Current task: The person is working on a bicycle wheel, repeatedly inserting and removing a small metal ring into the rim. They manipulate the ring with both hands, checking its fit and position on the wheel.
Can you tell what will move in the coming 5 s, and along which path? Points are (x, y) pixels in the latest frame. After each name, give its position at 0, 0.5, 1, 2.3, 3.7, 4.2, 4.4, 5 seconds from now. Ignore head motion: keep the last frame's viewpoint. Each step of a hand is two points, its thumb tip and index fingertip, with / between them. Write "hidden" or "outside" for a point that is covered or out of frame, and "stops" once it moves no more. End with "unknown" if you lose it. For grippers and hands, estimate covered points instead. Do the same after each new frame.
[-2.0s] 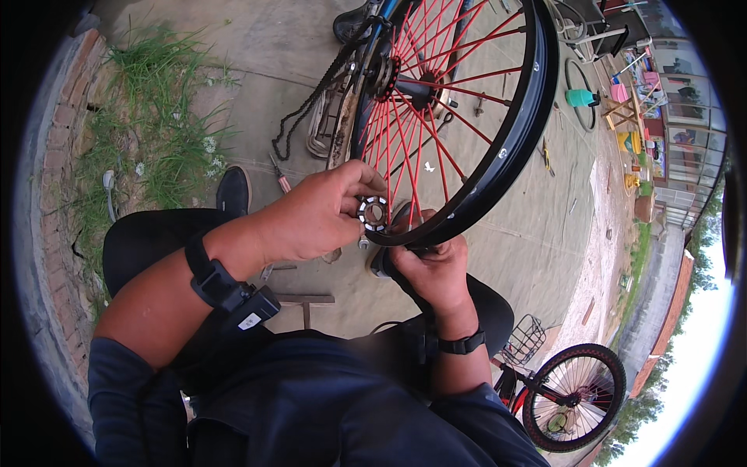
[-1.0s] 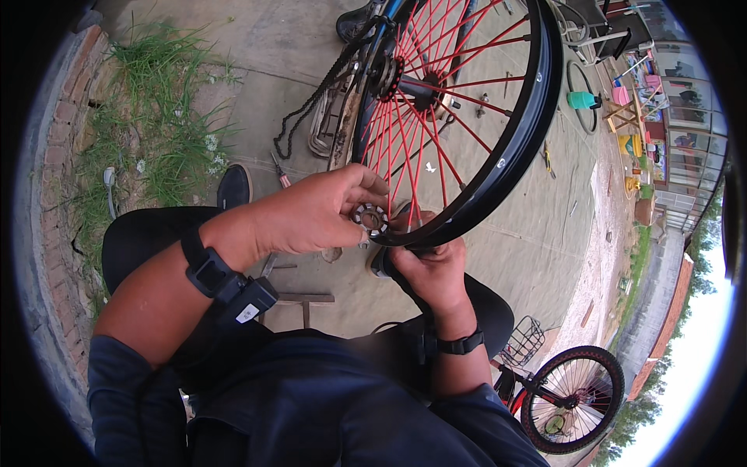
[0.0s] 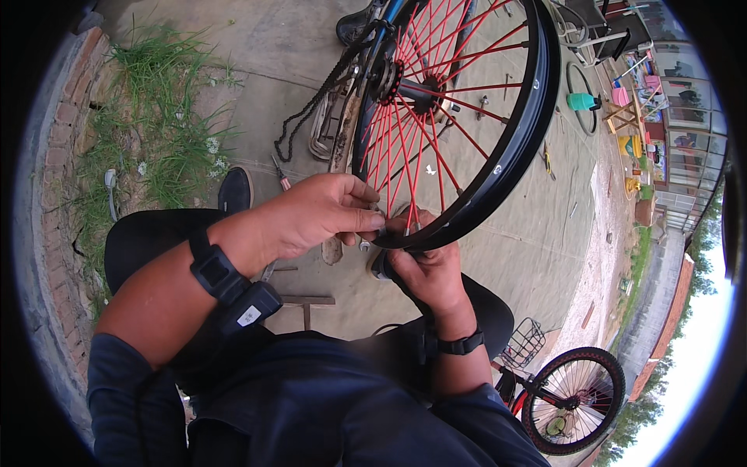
round metal spoke wrench: (376, 219) (381, 218) (381, 217) (396, 216) (382, 209) (376, 208) (376, 207) (364, 211)
left hand: (378, 220)/(382, 203) (375, 215)/(381, 205) (375, 212)/(384, 206) (379, 213)/(393, 202) (368, 205)/(382, 193) (365, 202)/(380, 191) (363, 202)/(379, 192) (368, 198)/(374, 190)
right hand: (389, 249)/(388, 229) (390, 248)/(397, 234) (389, 249)/(397, 230) (393, 249)/(408, 203) stops

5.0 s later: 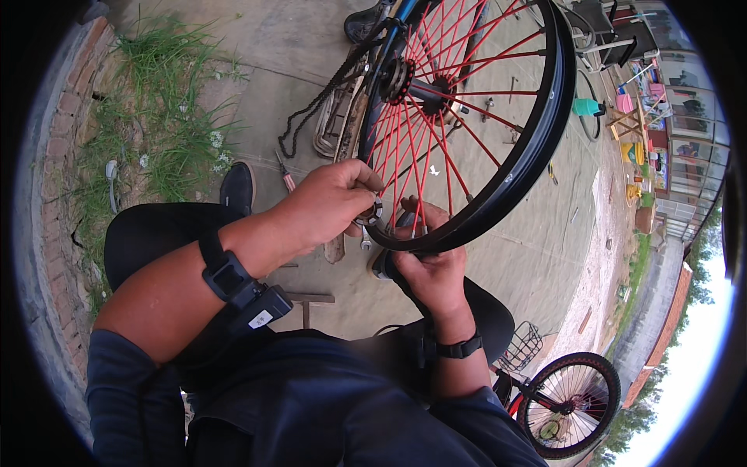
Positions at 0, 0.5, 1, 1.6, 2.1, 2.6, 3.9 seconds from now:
round metal spoke wrench: (369, 210) (375, 208) (388, 216) (393, 218) stops
left hand: (373, 197)/(380, 190) (380, 201)/(379, 196) (381, 208)/(393, 203) (387, 214)/(394, 205) (386, 216)/(396, 208) (386, 221)/(392, 206) (389, 224)/(404, 205)
right hand: (394, 248)/(409, 207) (397, 252)/(409, 205) (392, 246)/(409, 206) (392, 246)/(408, 206) (393, 247)/(404, 211) (392, 247)/(401, 220) (393, 247)/(406, 213)

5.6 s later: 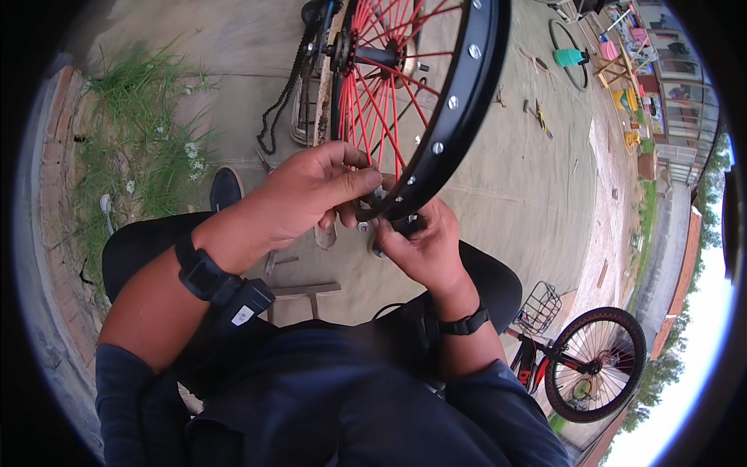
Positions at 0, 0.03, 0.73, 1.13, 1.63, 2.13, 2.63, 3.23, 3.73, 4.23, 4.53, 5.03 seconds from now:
round metal spoke wrench: (377, 194) (378, 191) hidden hidden hidden (384, 181) (379, 185) (350, 159) (351, 135) (378, 152) (383, 165) (386, 170)
left hand: (378, 174)/(376, 178) (378, 170)/(376, 177) (391, 102)/(398, 143) (389, 99)/(399, 141) (390, 114)/(397, 148) (382, 158)/(382, 175) (380, 169)/(381, 180) (341, 133)/(356, 140) (334, 121)/(359, 108) (350, 142)/(383, 126) (361, 151)/(387, 146) (366, 160)/(389, 150)
right hand: (380, 221)/(384, 191) (380, 222)/(385, 191) (392, 189)/(401, 166) (390, 187)/(402, 162) (392, 187)/(402, 165) (383, 206)/(393, 199) (382, 211)/(395, 208) (381, 211)/(395, 208) (373, 221)/(374, 204) (403, 216)/(425, 175) (397, 206)/(412, 182) (398, 208)/(408, 194)

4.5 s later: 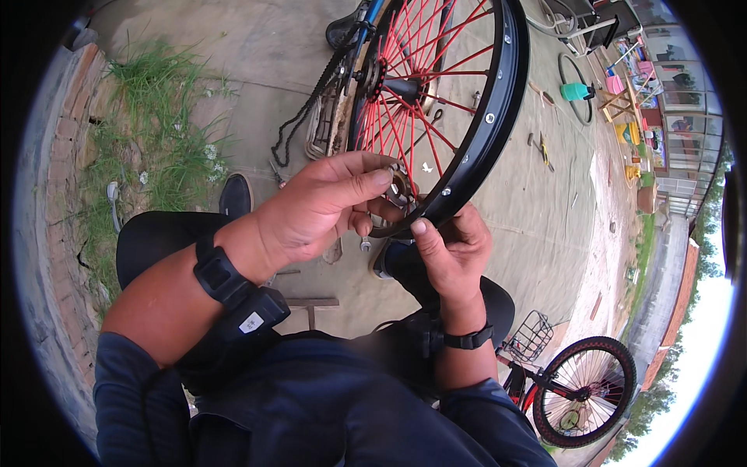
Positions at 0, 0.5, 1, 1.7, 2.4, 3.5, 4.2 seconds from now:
round metal spoke wrench: (398, 187) (400, 191) (399, 203) (404, 203) (405, 203) (399, 206) (399, 205)
left hand: (380, 172)/(402, 169) (383, 180)/(403, 173) (394, 188)/(399, 188) (412, 186)/(400, 192) (412, 199)/(399, 198) (386, 194)/(393, 194) (408, 196)/(395, 200)

